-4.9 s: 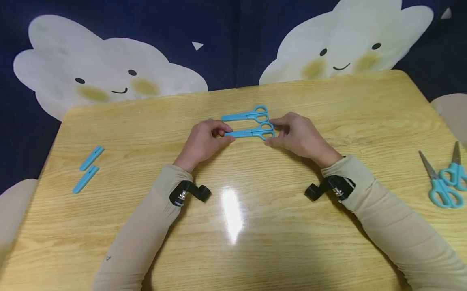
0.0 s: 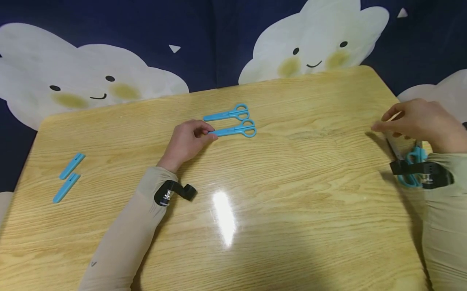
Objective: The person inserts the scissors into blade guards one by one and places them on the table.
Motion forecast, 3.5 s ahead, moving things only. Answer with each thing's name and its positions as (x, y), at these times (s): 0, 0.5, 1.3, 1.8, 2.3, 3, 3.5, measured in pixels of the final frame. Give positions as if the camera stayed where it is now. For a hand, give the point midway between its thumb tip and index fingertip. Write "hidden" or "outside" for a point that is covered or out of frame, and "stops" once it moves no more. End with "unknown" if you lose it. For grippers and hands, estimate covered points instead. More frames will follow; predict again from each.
blue-handled scissors: (401, 162) (401, 162) (395, 160) (380, 152) (380, 151) (378, 148) (374, 146)
right hand: (381, 125) (385, 140) (383, 138) (367, 127) (379, 140) (376, 148) (377, 149)

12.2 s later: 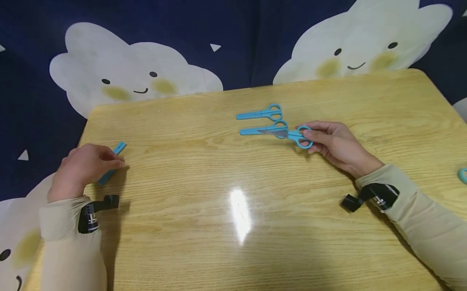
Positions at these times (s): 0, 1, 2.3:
blue blade guard: (108, 175) (110, 172) (123, 157)
left hand: (126, 162) (111, 168) (126, 156)

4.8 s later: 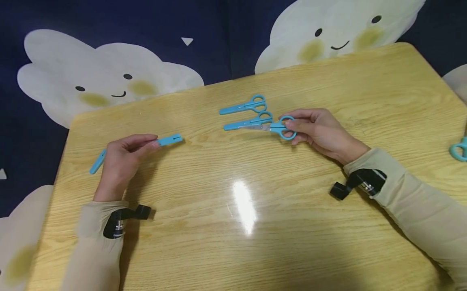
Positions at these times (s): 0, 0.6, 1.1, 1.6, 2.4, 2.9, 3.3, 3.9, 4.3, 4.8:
blue blade guard: (169, 141) (182, 139) (193, 137) (202, 135) (216, 133) (220, 132) (223, 132) (224, 131) (225, 131) (230, 133)
left hand: (160, 140) (173, 137) (184, 136) (192, 136) (206, 132) (211, 132) (213, 131) (214, 130) (214, 130) (219, 132)

